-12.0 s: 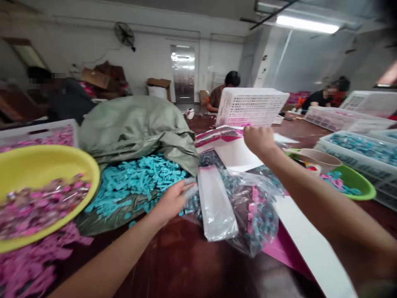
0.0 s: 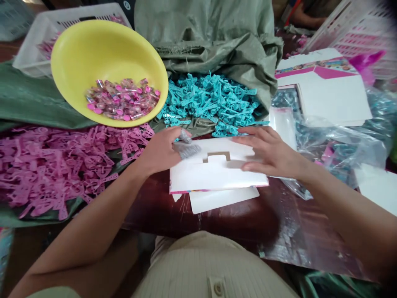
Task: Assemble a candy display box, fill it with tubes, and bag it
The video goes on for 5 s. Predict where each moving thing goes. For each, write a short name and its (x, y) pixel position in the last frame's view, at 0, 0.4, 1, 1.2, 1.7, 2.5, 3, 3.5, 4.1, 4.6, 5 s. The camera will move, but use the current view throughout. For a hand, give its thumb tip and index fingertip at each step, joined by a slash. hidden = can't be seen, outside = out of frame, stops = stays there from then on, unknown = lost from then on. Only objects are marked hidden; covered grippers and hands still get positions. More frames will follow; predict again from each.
pink and white cardboard display box: (218, 171) (218, 174) (223, 176) (221, 179) (221, 180) (222, 183) (221, 185) (219, 187) (222, 196) (222, 208) (221, 208)
left hand: (195, 147)/(191, 142) (195, 156)/(193, 149) (203, 173)/(195, 142) (199, 163)/(194, 145) (192, 167)/(203, 153) (197, 155)/(195, 138) (194, 168)/(204, 157) (188, 176)/(201, 156) (201, 186)/(200, 156) (169, 194)/(165, 169) (180, 240)/(175, 270)
right hand: (243, 161)/(234, 138) (239, 162)/(241, 153) (220, 156)/(226, 142) (219, 167)/(218, 146) (239, 169)/(230, 150) (217, 179)/(221, 149) (238, 172)/(226, 155) (236, 170)/(230, 154) (238, 183)/(235, 161) (240, 195)/(239, 172) (236, 192)/(232, 171)

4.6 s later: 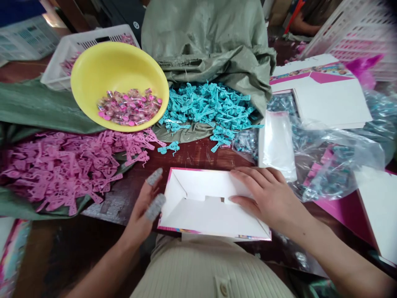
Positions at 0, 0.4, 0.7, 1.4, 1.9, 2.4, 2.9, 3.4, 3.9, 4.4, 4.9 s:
pink and white cardboard display box: (214, 204) (210, 210) (210, 219) (225, 222) (226, 220) (235, 220) (242, 226) (208, 135) (228, 159) (214, 166) (220, 163)
left hand: (165, 190)/(163, 168) (174, 233)/(169, 261) (197, 205)/(196, 193) (213, 214)/(208, 191) (209, 209)/(203, 191) (210, 203)/(203, 189) (204, 196)/(197, 180) (247, 189)/(252, 185) (208, 184)/(211, 176) (199, 178)/(203, 175) (197, 189)/(211, 184)
right hand: (232, 193)/(231, 172) (229, 190)/(225, 171) (212, 182)/(224, 165) (217, 179)/(230, 162) (210, 179)/(229, 163) (250, 199)/(242, 160) (251, 207)/(242, 163) (268, 242)/(279, 244) (229, 187)/(230, 174) (222, 185)/(227, 179) (228, 190)/(225, 178)

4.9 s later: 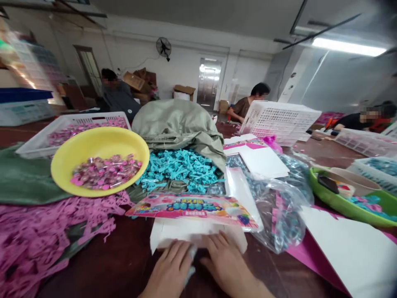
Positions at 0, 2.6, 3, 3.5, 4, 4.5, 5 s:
pink cardboard insert with white back: (350, 252) (296, 267) (241, 268) outside outside outside (162, 261)
left hand: (175, 264)/(191, 252) (310, 262)/(284, 220) (238, 268)/(248, 258) (186, 296)/(188, 285) (190, 295)/(179, 271) (171, 259)/(170, 259) outside
right hand: (210, 257)/(205, 240) (344, 291)/(333, 266) (278, 273)/(260, 249) outside/(218, 276) (210, 280)/(217, 287) (201, 277)/(211, 264) (186, 294)/(187, 279)

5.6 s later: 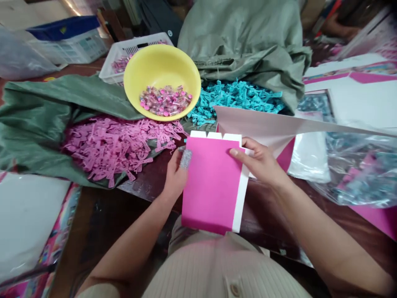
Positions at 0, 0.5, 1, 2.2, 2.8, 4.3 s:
pink cardboard insert with white back: (213, 184) (225, 165) (213, 164) (195, 173) (203, 176) (208, 184)
left hand: (193, 153)/(193, 148) (215, 132)/(214, 128) (201, 130)/(202, 127) (190, 143)/(196, 161) (200, 151)/(202, 153) (204, 160)/(204, 160)
right hand: (231, 152)/(228, 146) (248, 136)/(239, 132) (229, 138)/(223, 131) (191, 142)/(193, 143) (196, 147)/(202, 145) (201, 150)/(203, 154)

